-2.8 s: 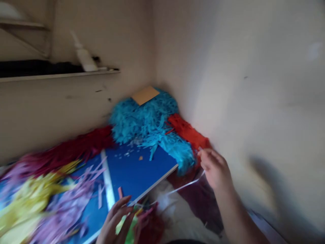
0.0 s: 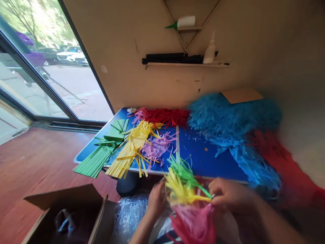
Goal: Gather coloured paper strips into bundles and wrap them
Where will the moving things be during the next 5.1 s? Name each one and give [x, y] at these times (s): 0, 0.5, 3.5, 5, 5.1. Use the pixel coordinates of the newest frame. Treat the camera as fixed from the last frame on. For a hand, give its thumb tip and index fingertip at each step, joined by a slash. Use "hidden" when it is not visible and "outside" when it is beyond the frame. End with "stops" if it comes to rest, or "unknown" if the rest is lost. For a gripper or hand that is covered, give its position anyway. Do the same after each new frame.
multicoloured paper tassel bundle: [189, 202] [181, 204] [179, 217] [213, 212] [216, 214]
left hand: [166, 193]/[167, 183] [168, 187]/[167, 191] [167, 177]/[167, 167] [225, 191]/[212, 194] [221, 188]/[214, 191]
right hand: [211, 203]/[219, 203] [205, 229]/[210, 225] [185, 179]/[178, 177] unknown

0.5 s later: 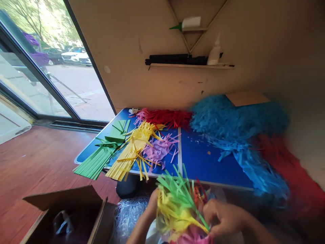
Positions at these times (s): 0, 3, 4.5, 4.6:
multicoloured paper tassel bundle: [183, 210] [184, 229] [218, 222] [222, 226]
thin white ribbon: hidden hidden outside [322, 221]
left hand: [169, 192]/[169, 195] [170, 184]/[170, 172] [231, 199]/[218, 202] [228, 197]/[219, 199]
right hand: [210, 240]/[215, 235] [190, 187]/[183, 184] unknown

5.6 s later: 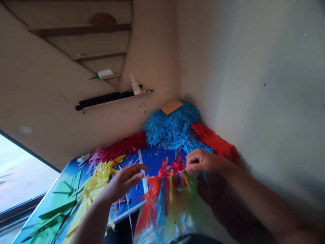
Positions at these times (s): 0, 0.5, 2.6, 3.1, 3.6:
thin white ribbon: [178, 171] [153, 167] [161, 176] [312, 211] hidden
right hand: [183, 162]/[189, 168] [179, 155]/[182, 158] [173, 181]/[171, 179] outside [179, 196]/[172, 163]

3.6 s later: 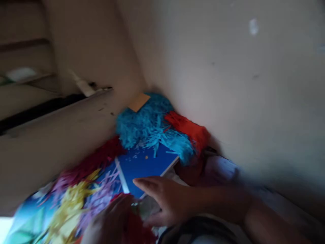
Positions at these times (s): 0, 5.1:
right hand: [147, 219]/[136, 181] outside

